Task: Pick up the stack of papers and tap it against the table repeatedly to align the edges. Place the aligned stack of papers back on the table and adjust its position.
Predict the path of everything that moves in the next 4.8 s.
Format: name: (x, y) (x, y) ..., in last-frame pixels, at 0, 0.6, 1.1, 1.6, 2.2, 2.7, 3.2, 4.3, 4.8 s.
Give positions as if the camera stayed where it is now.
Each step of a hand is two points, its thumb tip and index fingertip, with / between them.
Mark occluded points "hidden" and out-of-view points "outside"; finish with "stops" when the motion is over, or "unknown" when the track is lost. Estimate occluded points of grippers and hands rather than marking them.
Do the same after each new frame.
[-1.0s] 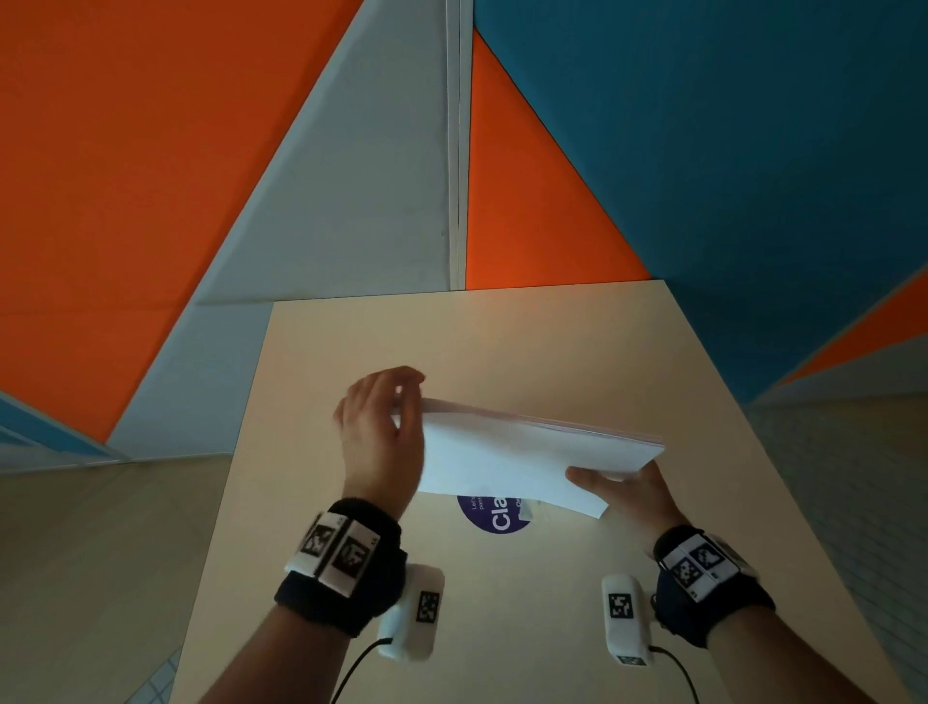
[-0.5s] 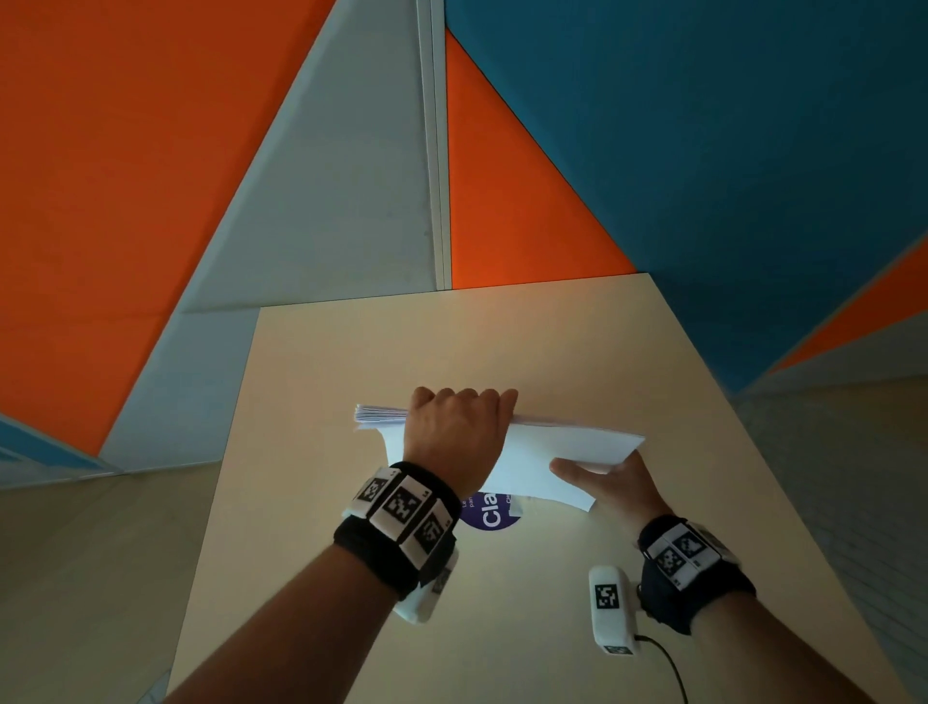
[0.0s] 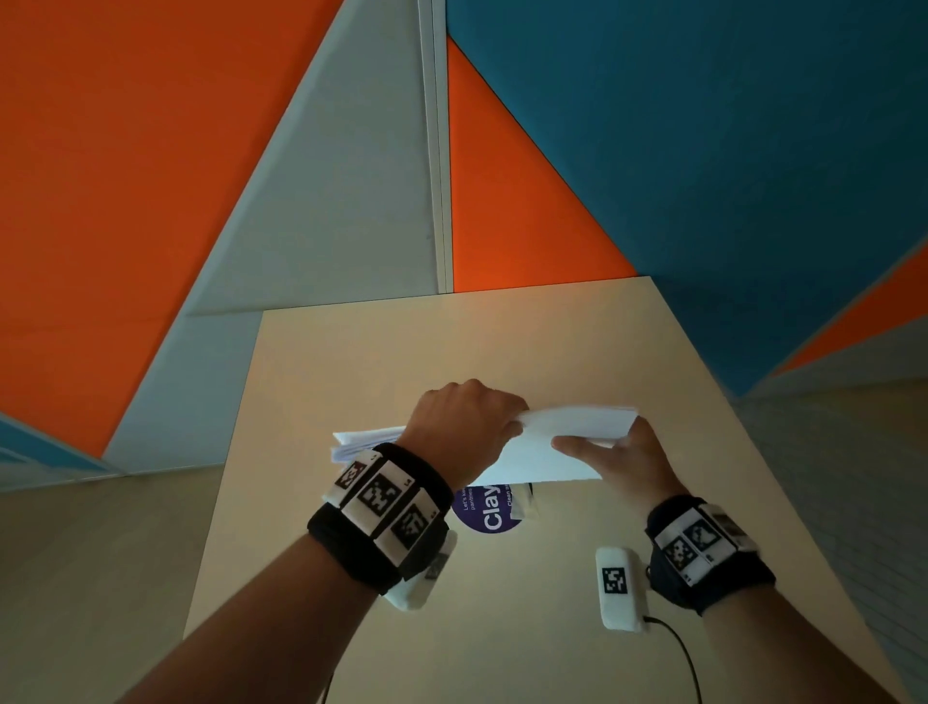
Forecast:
stack of white papers: (505, 447) (510, 435) (503, 433) (500, 431) (494, 417) (489, 481) (488, 498) stops
left hand: (519, 415)/(517, 410) (440, 430)/(453, 423) (433, 429)/(442, 415) (431, 447)/(444, 443) (424, 469)/(434, 464) (427, 513)/(418, 520) (429, 544)/(419, 551) (407, 554)/(412, 562) (411, 558)/(421, 565)
right hand: (555, 444)/(564, 430) (576, 394)/(582, 364) (567, 400)/(562, 383) (550, 426)/(550, 414) (549, 457)/(548, 445) (552, 503)/(585, 506) (549, 532)/(569, 533) (575, 532)/(578, 533) (581, 535)/(583, 540)

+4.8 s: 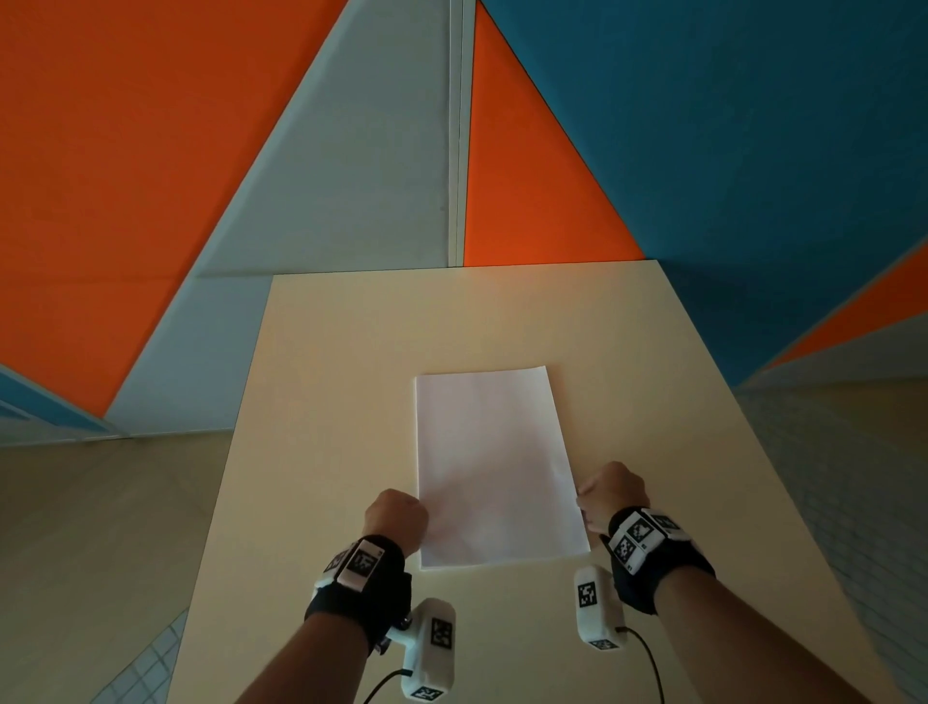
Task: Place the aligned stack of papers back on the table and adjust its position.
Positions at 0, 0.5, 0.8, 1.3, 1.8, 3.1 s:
left hand: (418, 513)/(427, 521) (412, 531)/(430, 541) (407, 505)/(421, 508) (422, 419)/(418, 403) (415, 406)/(414, 391) (410, 513)/(418, 491)
right hand: (580, 500)/(581, 504) (585, 518)/(578, 516) (600, 494)/(586, 494) (569, 405)/(559, 405) (559, 392)/(550, 395) (585, 487)/(573, 496)

